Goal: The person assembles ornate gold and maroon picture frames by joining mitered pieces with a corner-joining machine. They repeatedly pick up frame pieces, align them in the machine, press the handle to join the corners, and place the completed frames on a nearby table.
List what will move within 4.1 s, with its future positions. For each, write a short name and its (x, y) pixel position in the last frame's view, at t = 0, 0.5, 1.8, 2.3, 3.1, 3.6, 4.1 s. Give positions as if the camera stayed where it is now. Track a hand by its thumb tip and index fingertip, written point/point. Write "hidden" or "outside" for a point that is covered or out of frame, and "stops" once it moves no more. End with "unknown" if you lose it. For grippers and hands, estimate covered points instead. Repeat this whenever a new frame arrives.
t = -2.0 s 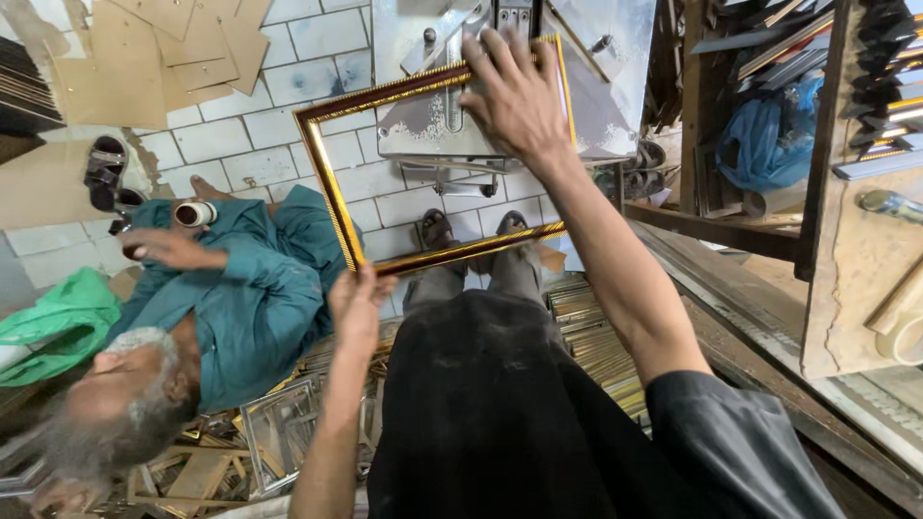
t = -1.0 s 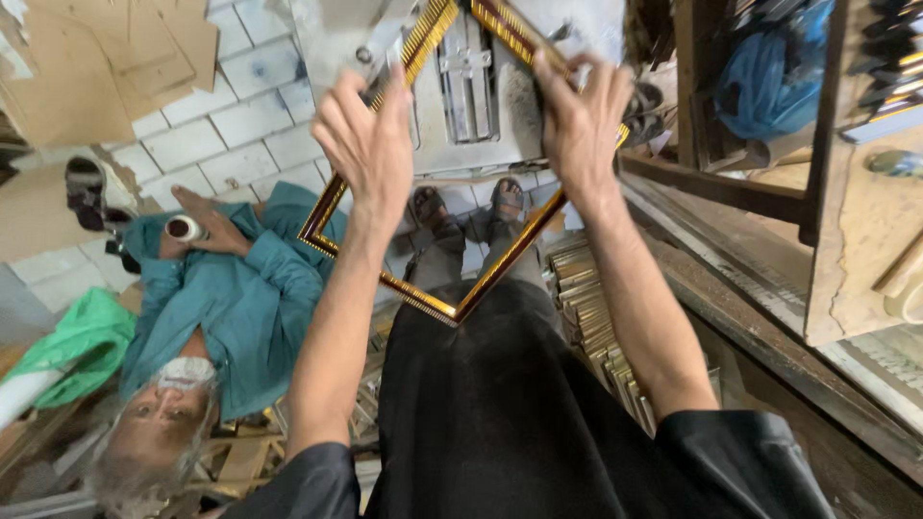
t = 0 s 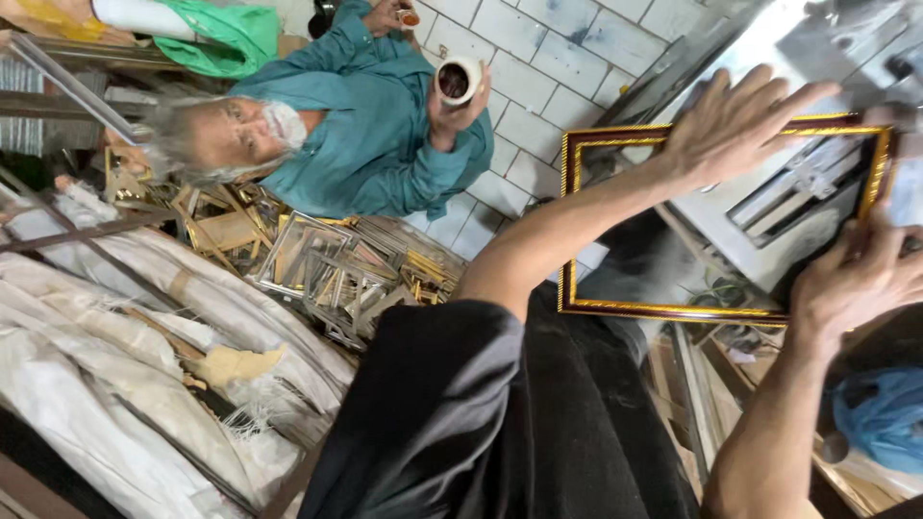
short gold and maroon frame piece: hidden hidden hidden outside (771, 228) (828, 57) (799, 63)
long gold and maroon frame piece: hidden hidden hidden hidden outside (878, 237) (916, 196)
left hand: (798, 137)/(829, 74) (801, 129)/(837, 68) outside outside (754, 251)/(784, 237) (833, 78)/(878, 45) (834, 73)/(871, 42)
right hand: (848, 233)/(863, 210) (858, 226)/(891, 190) unknown

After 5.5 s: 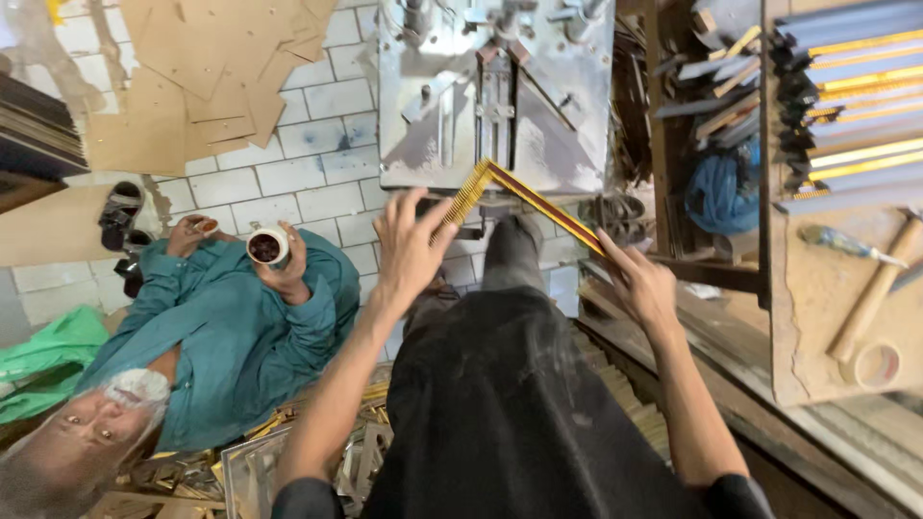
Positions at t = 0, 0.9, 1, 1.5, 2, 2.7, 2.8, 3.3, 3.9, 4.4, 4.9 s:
short gold and maroon frame piece: (454, 213) outside outside hidden hidden hidden hidden hidden hidden hidden hidden
long gold and maroon frame piece: (560, 216) outside outside outside outside outside outside outside outside outside (908, 211)
short gold and maroon frame piece: hidden outside outside (721, 57) (452, 100) (452, 101) (456, 97) (454, 98) (465, 123) (473, 148) (482, 174)
long gold and maroon frame piece: hidden (896, 194) (913, 181) (875, 126) (568, 148) (560, 122) (564, 121) (571, 119) (562, 144) (552, 182) (564, 192)
left hand: (448, 217)/(441, 196) outside (792, 24)/outside (699, 98)/(710, 44) (455, 122)/(447, 106) (462, 112)/(457, 94) (462, 107)/(458, 90) (463, 105)/(461, 87) (459, 150)/(455, 133) (534, 174)/(533, 159) (538, 172)/(533, 162)
right hand: (617, 263)/(609, 229) (839, 196)/(880, 205) (854, 207)/(870, 211) (819, 195)/(874, 162) (556, 155)/(561, 132) (536, 115)/(534, 89) (535, 108)/(535, 84) (538, 99)/(536, 73) (585, 188)/(600, 140) (898, 185)/outside outside

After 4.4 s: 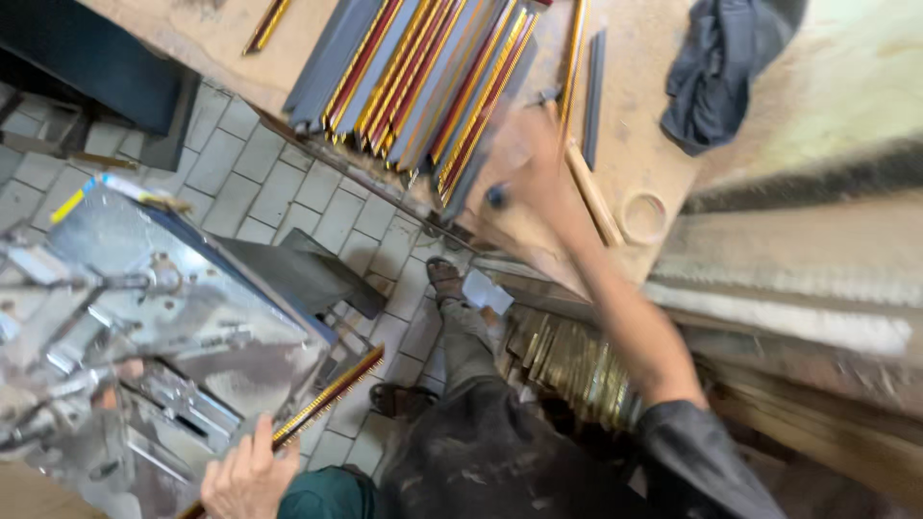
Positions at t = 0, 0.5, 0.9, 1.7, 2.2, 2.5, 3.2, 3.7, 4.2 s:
short gold and maroon frame piece: hidden hidden hidden (242, 387) (237, 391) (225, 400) (240, 381) (267, 389) (379, 409)
long gold and maroon frame piece: (571, 65) (557, 99) (482, 294) (342, 471) (342, 480) (340, 487) (350, 470) (359, 506) (256, 444)
long gold and maroon frame piece: (296, 422) (306, 432) (178, 516) outside outside outside outside (179, 516) outside
left hand: (284, 422)/(268, 415) (278, 430)/(265, 428) outside (182, 467)/(151, 469) (183, 462)/(156, 466) (175, 470)/(149, 474) (187, 501)/(149, 510) outside outside
right hand: (504, 143)/(507, 116) (525, 22)/outside (396, 250)/(360, 241) (243, 390)/(209, 388) (237, 398)/(198, 398) (223, 414)/(210, 407) (237, 394)/(229, 385) (245, 418)/(187, 439) (381, 458)/(388, 442)

